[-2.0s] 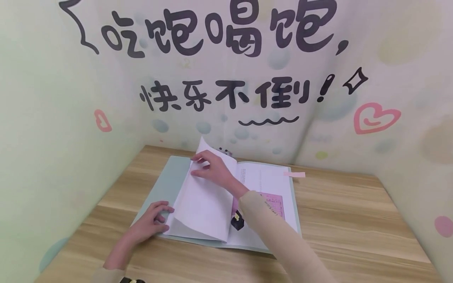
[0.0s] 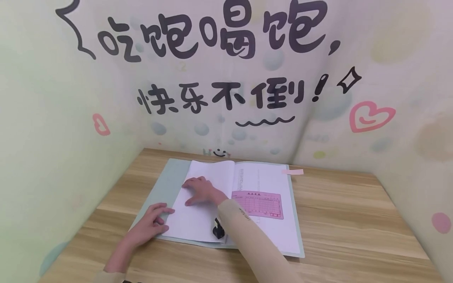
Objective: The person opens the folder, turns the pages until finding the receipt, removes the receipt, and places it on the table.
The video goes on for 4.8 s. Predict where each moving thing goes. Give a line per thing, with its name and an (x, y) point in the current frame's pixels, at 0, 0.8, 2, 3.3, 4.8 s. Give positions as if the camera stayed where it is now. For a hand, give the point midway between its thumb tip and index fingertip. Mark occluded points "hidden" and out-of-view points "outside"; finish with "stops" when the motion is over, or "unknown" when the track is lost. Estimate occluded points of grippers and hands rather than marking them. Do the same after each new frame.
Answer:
right hand: (183, 194) (191, 183) (278, 197) (277, 209) (279, 201)

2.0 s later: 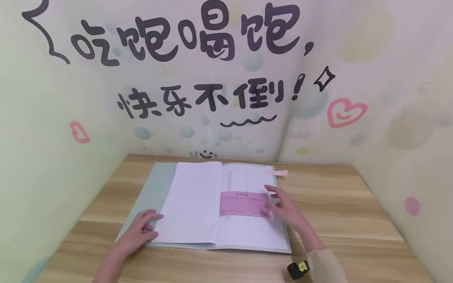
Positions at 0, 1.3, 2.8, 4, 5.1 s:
pink receipt: (245, 204) (245, 205) (247, 203) (278, 204) (310, 211)
right hand: (264, 194) (264, 205) (265, 198) (297, 199) (329, 210)

